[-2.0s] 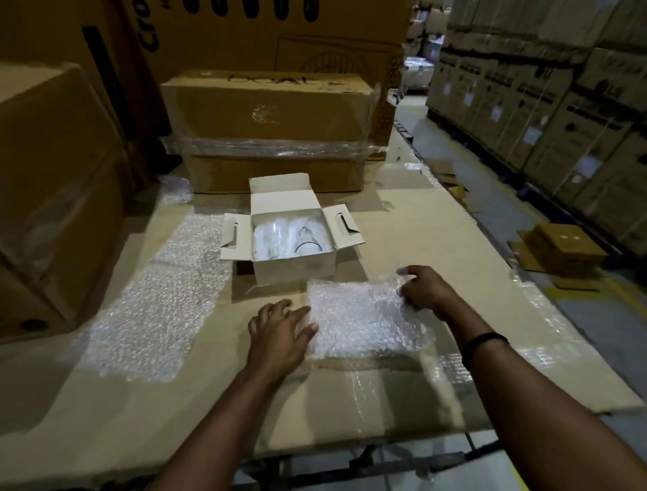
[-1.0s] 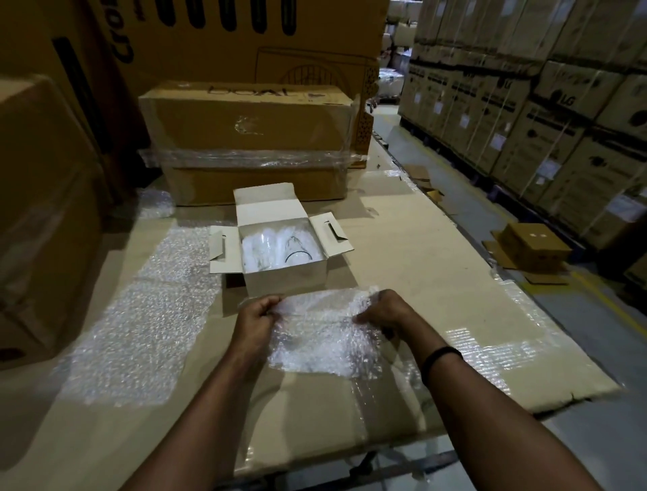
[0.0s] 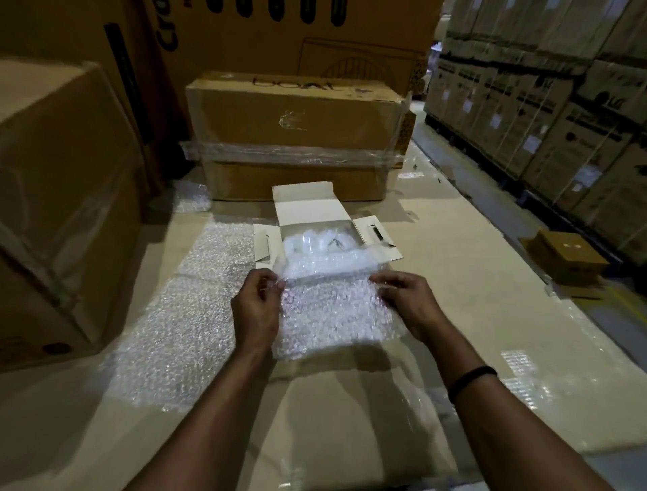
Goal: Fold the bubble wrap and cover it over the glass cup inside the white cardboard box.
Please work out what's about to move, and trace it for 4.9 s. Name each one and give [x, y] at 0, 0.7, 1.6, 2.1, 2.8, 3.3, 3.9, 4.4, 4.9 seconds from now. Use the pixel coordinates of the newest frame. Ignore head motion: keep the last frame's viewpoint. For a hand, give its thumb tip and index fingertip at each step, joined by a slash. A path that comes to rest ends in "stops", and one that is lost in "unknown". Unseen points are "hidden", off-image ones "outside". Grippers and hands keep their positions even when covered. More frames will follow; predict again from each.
bubble wrap sheet: [332, 306] [322, 249] [329, 265] [326, 272] [327, 266] [327, 268] [329, 262] stops
left hand: [283, 283]/[279, 281] [296, 257]/[286, 225] [298, 253]/[307, 235] [304, 249]/[311, 248] [292, 249]/[290, 247] [301, 247]/[312, 238] [306, 262]/[291, 261] [325, 273]/[302, 269] [317, 275]/[321, 275]
right hand: [378, 295]/[370, 282] [349, 254]/[347, 235] [350, 247]/[340, 237] [338, 249]/[329, 242] [360, 246]/[357, 247] [356, 244]/[341, 244] [361, 265]/[361, 257] [344, 275]/[351, 259] [377, 269]/[361, 276]

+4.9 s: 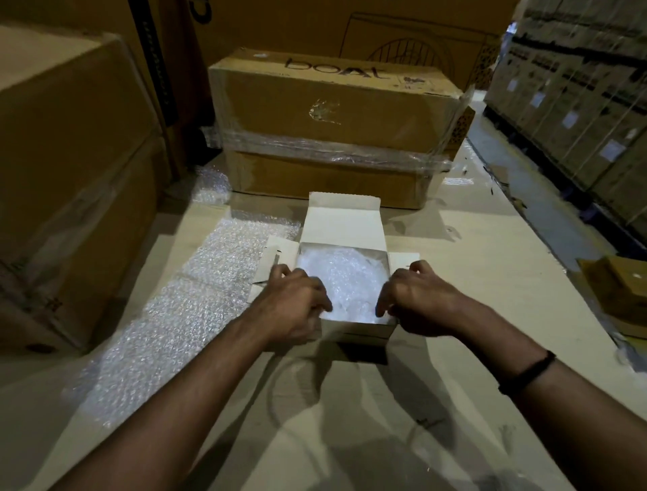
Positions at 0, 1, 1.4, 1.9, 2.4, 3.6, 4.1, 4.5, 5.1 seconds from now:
bubble wrap sheet: [346, 284] [344, 284] [342, 284] [342, 289] [338, 292] [342, 284] [341, 285] [342, 285] [322, 282]
left hand: [325, 305]/[331, 303] [322, 306]/[305, 293] [311, 308]/[323, 257] [308, 311]/[327, 253] [308, 309]/[323, 254] [301, 292]/[310, 255] [301, 284]/[303, 274] [303, 302]/[298, 285] [261, 306]/[271, 296]
right hand: [398, 306]/[379, 311] [380, 316]/[392, 308] [379, 316]/[370, 273] [372, 316]/[348, 256] [367, 316]/[333, 275] [378, 307]/[384, 286] [377, 309]/[388, 292] [376, 315]/[393, 303] [347, 303]/[331, 290]

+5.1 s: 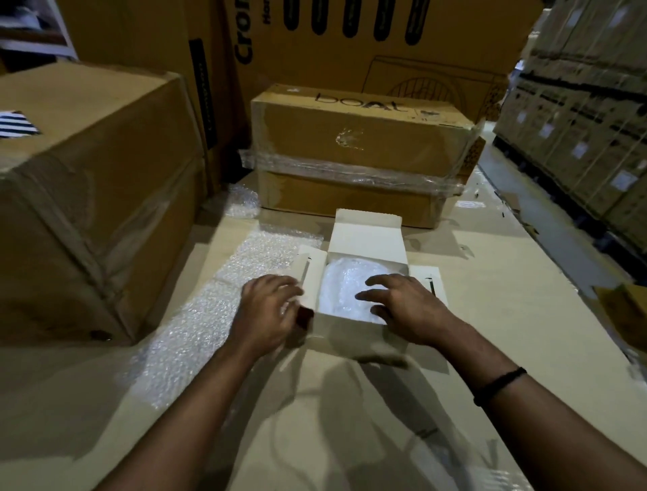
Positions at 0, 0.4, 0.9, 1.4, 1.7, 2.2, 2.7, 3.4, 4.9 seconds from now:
bubble wrap sheet: [347, 289] [364, 290] stops
bubble wrap sheet: [212, 309] [236, 308] [253, 329] [268, 368] [315, 390] [365, 397] [365, 406] [365, 409] [265, 393]
left hand: [295, 304]/[303, 297] [226, 349]/[226, 351] [234, 312]/[232, 305] [233, 302]/[231, 303] [236, 358]/[214, 318] [293, 434]/[274, 417] [325, 437]/[308, 409] [272, 413]/[269, 384] [207, 393]/[202, 383]
right hand: [371, 306]/[356, 294] [293, 374]/[300, 362] [252, 404]/[266, 409] [316, 424]/[316, 387] [411, 403]/[398, 374] [488, 391]/[472, 367] [429, 445]/[429, 397] [486, 413]/[502, 414] [266, 394]/[284, 358]

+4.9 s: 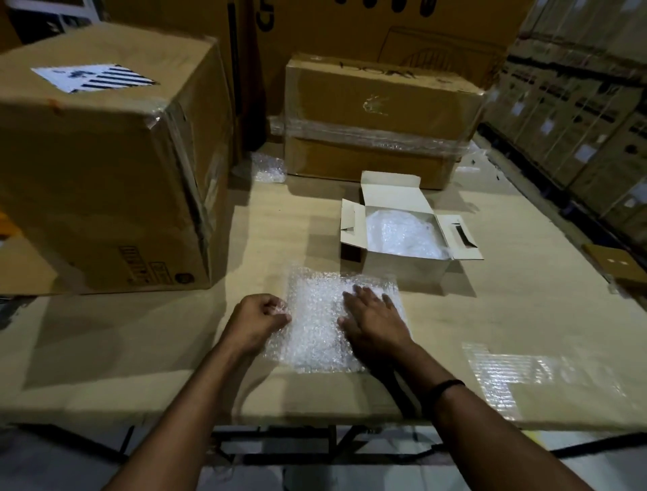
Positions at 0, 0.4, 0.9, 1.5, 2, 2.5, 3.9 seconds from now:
bubble wrap sheet: [329, 322] [349, 328] [351, 330] [345, 324] [378, 311] [430, 246] [406, 249]
left hand: [293, 315]/[286, 310] [309, 327]/[308, 333] [306, 325]/[294, 327] [306, 330]/[300, 308] [374, 262]/[371, 245] [385, 206]/[387, 205] [384, 217]/[388, 215]
right hand: [341, 314]/[347, 289] [388, 316]/[406, 301] [411, 312]/[419, 296] [396, 321]/[411, 325] [418, 274]/[414, 275] [469, 212]/[469, 204] [431, 214]/[421, 214]

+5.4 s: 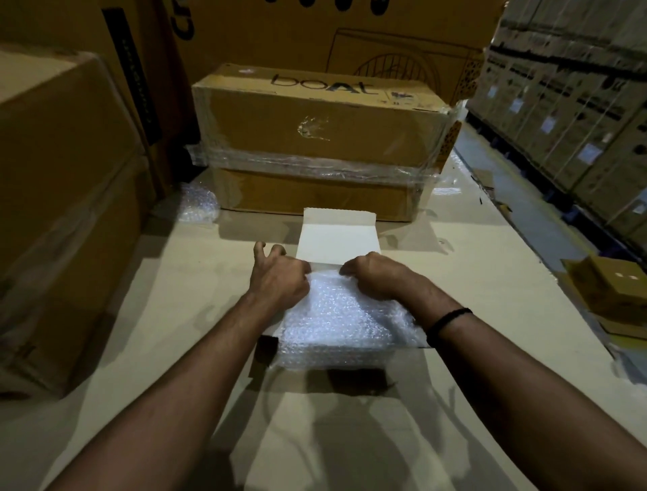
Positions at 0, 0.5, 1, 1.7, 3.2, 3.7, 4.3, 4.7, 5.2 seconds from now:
bubble wrap sheet: [341, 319] [344, 319] [338, 317] [338, 316] [343, 309] [350, 304] [343, 307] stops
left hand: [302, 273]/[307, 270] [305, 277]/[312, 273] [298, 300]/[304, 284] [301, 303]/[301, 297] [307, 332]/[315, 342] [339, 338]/[337, 321] [316, 332]/[314, 328] [302, 336]/[308, 298] [305, 333]/[308, 296]
right hand: [367, 275]/[343, 273] [383, 278]/[371, 277] [382, 306]/[384, 309] [383, 306]/[380, 312] [399, 327]/[365, 332] [376, 336]/[369, 324] [365, 344]/[368, 280] [385, 340]/[377, 280] [376, 340]/[371, 280]

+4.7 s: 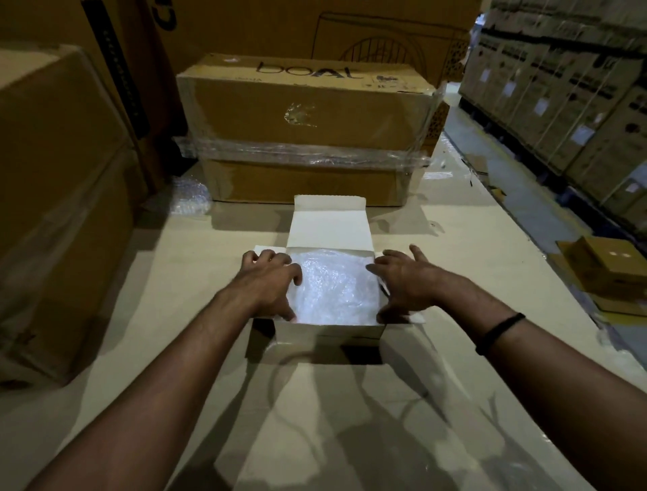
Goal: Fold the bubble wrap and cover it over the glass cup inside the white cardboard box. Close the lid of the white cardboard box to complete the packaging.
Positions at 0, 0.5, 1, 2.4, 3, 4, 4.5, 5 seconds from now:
left hand: [295, 318]/[300, 281] [299, 315]/[301, 280] [310, 316]/[316, 249] [296, 312]/[293, 271] [294, 306]/[295, 290] [303, 306]/[329, 252] [296, 302]/[296, 268] [262, 252]/[230, 233]
right hand: [375, 318]/[367, 261] [367, 319]/[361, 262] [358, 317]/[328, 258] [363, 321]/[380, 296] [352, 317]/[324, 297] [363, 315]/[358, 261] [372, 310]/[376, 279] [401, 279]/[421, 257]

